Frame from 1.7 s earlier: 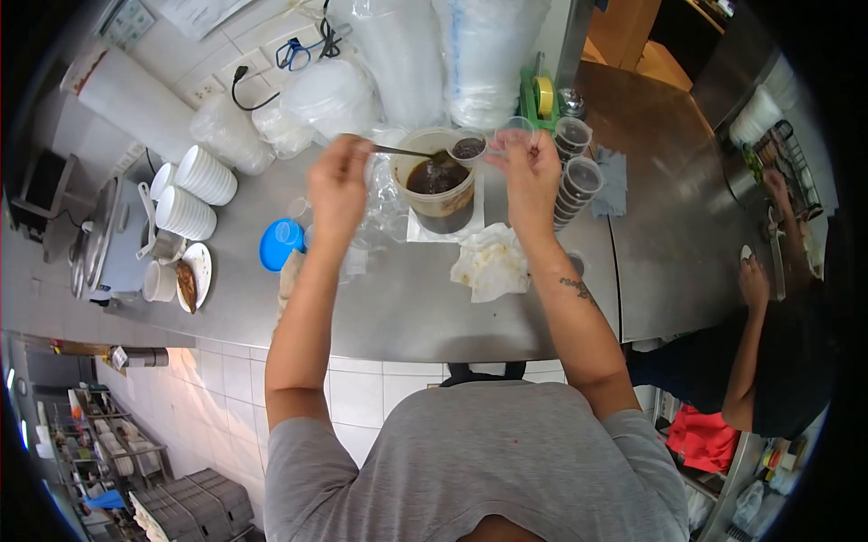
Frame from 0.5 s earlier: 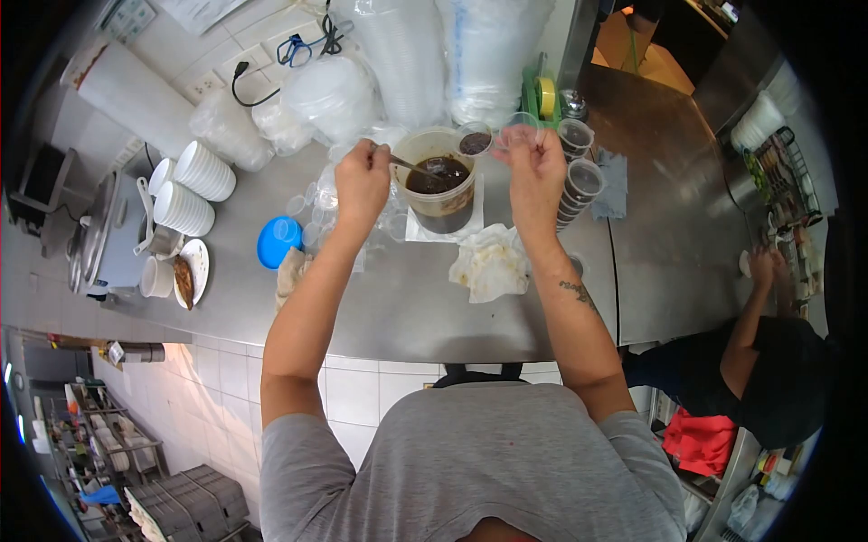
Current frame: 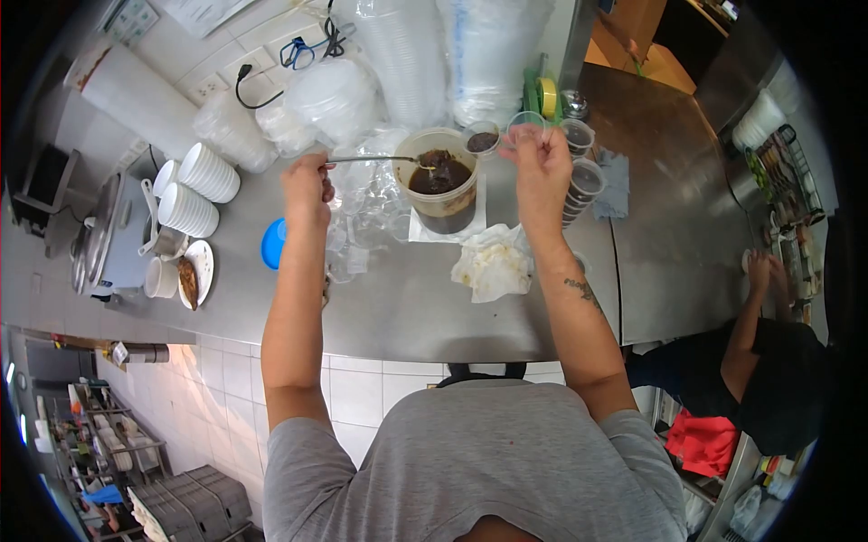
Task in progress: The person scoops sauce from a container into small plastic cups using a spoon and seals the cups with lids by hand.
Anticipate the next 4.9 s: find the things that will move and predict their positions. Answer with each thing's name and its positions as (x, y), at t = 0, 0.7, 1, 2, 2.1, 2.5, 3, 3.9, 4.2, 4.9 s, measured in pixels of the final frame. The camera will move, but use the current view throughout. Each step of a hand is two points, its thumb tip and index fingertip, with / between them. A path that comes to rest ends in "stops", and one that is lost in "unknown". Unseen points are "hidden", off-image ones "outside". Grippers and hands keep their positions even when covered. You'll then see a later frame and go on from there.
long metal spoon: (382, 157) (430, 139) (394, 130) (377, 151) (376, 135) (424, 143) (375, 136) (411, 165) stops
small clear cup with hinged lid: (483, 140) (470, 150) (468, 146) (480, 146) (471, 148) (464, 156) (471, 161) (486, 287) stops
left hand: (321, 150)/(326, 162) (402, 142)/(404, 141) (334, 124)/(341, 141) (314, 144)/(317, 157) (308, 129)/(314, 143) (394, 146)/(392, 146) (317, 133)/(322, 140) (486, 303)/(484, 268) (488, 303)/(478, 267) (481, 287)/(467, 276)
right hand: (521, 130)/(524, 141) (515, 137)/(517, 148) (510, 136)/(512, 146) (523, 139)/(523, 147) (516, 139)/(516, 148) (512, 145)/(512, 153) (521, 155)/(521, 161) (513, 282)/(514, 286) (501, 277)/(500, 273) (488, 287)/(491, 282)

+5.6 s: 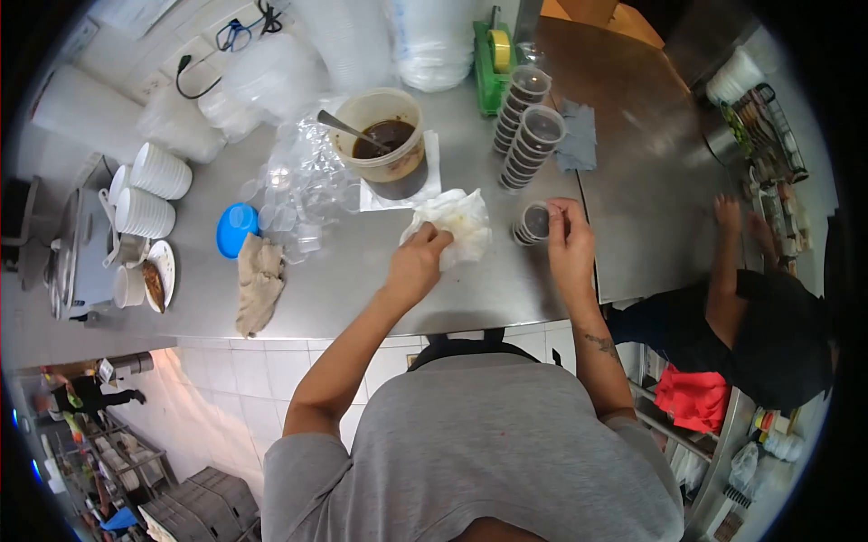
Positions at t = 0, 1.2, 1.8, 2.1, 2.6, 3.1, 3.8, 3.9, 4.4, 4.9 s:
long metal spoon: (353, 131) (353, 131) (353, 131) (353, 131) (359, 129) (372, 132) (320, 124) (317, 121) (338, 85) (325, 87)
small clear cup with hinged lid: hidden (379, 271) (390, 271) (409, 262) (431, 280) (448, 254) (465, 76) (423, 61) (388, 107) (384, 106)
small clear cup with hinged lid: hidden hidden hidden (341, 245) (332, 229) stops
left hand: (435, 255)/(448, 237) (366, 274)/(368, 277) (377, 269)/(376, 275) (359, 264)/(357, 270) (346, 112)/(327, 106) (370, 118)/(368, 114) (273, 106)/(273, 121) (262, 105)/(262, 119) (298, 68)/(295, 71) (287, 85)/(286, 83)
right hand: (554, 211)/(553, 206) (373, 257)/(374, 242) (382, 263)/(378, 238) (398, 256)/(394, 230) (422, 254)/(421, 249) (442, 237)/(454, 242) (451, 80)/(461, 87) (417, 70)/(430, 72) (419, 72)/(421, 85) (416, 69)/(421, 86)

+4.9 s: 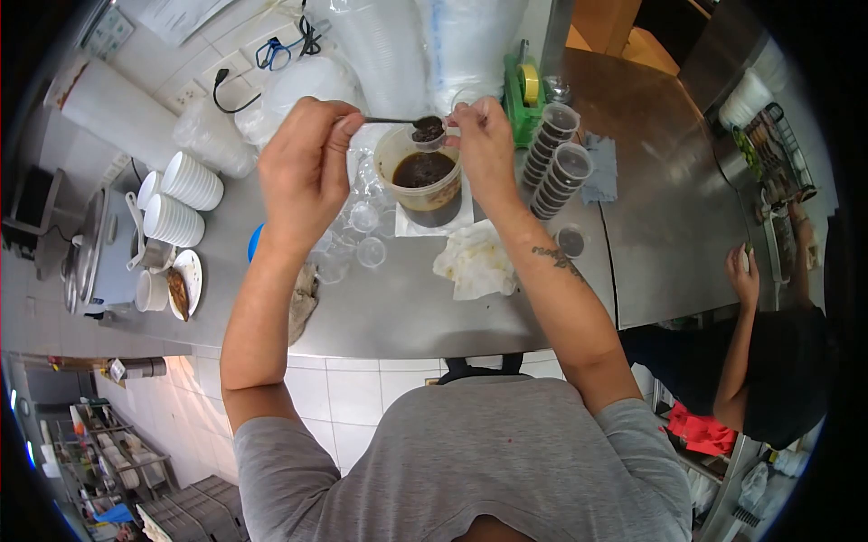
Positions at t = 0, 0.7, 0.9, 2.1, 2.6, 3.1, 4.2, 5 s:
long metal spoon: (388, 121) (400, 155) (384, 160) (398, 122) (348, 137) (390, 163) stops
small clear cup with hinged lid: (429, 138) (460, 137) (465, 137) (431, 135) (457, 143) (479, 190) (474, 284) (466, 280)
left hand: (354, 115)/(353, 113) (378, 140)/(379, 144) (358, 141)/(359, 154) (367, 110)/(363, 114) (289, 128)/(296, 141) (373, 177)/(370, 170) (471, 302)/(470, 268) (465, 283)/(447, 273)
right hand: (459, 105)/(463, 122) (500, 117)/(498, 126) (498, 119)/(495, 126) (472, 109)/(471, 121) (499, 121)/(496, 131) (525, 174)/(521, 182) (503, 268)/(496, 268) (476, 273)/(479, 269)

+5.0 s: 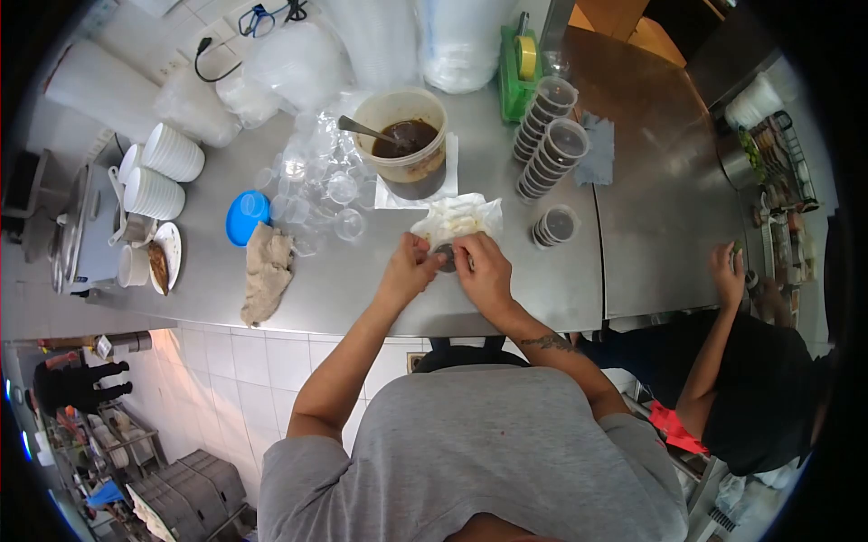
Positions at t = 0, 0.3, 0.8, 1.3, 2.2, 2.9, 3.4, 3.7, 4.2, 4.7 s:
small clear cup with hinged lid: (446, 257) (443, 253) (549, 224) (556, 223) (568, 221) stops
small clear cup with hinged lid: (349, 224) (349, 224) (349, 224) (349, 224) (349, 224) (349, 224) (349, 224) (349, 224) (342, 192) (416, 254)
stained white paper napkin: (458, 220) (458, 220) (458, 220) (458, 220) (470, 241) (479, 271) (421, 246) (330, 276) (316, 264) (316, 264)
left hand: (445, 260)/(427, 248) (441, 256)/(429, 247) (534, 216)/(527, 207) (573, 239)/(576, 218) (455, 248)/(455, 239) (502, 308)/(517, 280) (415, 265)/(421, 239) (330, 287)/(328, 272) (317, 154)/(304, 136) (362, 120)/(344, 117)
right hand: (457, 250)/(460, 246) (452, 253)/(457, 246) (556, 241)/(585, 208) (530, 243)/(536, 224) (486, 249)/(489, 215) (505, 238)/(493, 225) (497, 276)/(485, 275) (481, 266)/(474, 261) (338, 210)/(359, 189) (410, 243)/(418, 237)

